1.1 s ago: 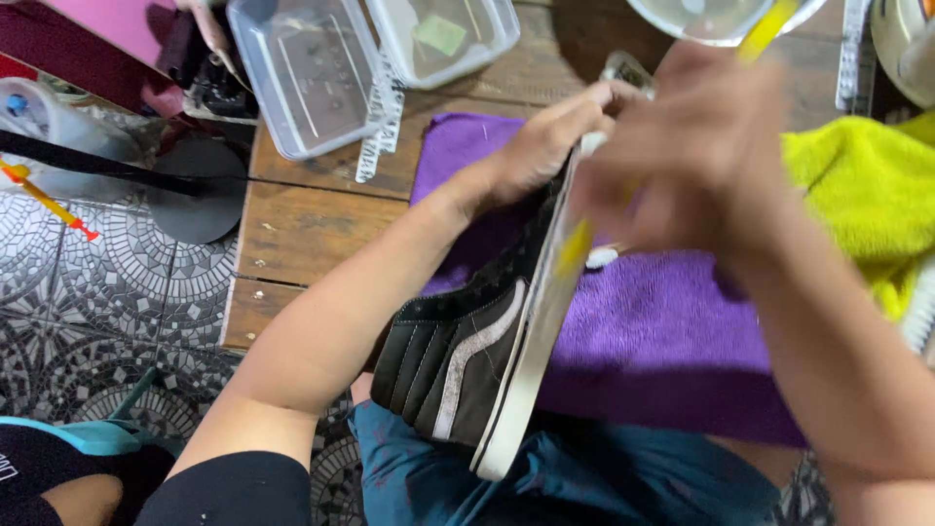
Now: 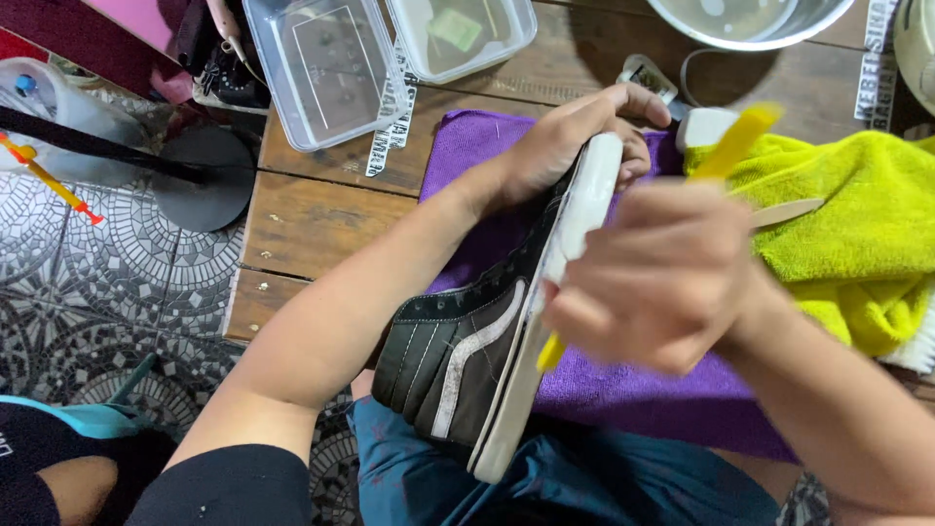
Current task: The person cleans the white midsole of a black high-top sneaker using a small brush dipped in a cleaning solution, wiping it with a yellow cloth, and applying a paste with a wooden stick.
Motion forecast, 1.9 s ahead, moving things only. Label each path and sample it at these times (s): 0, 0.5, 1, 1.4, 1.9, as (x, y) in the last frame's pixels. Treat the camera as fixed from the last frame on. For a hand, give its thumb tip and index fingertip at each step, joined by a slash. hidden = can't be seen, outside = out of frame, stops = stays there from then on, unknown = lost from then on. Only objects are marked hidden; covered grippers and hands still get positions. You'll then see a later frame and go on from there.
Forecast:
yellow toothbrush: (657, 234) (694, 151) (711, 118) (673, 177) (717, 104)
right hand: (563, 244)/(630, 289) (591, 176)/(644, 225) (612, 124)/(633, 136) (600, 170)/(647, 225) (631, 100)/(690, 168)

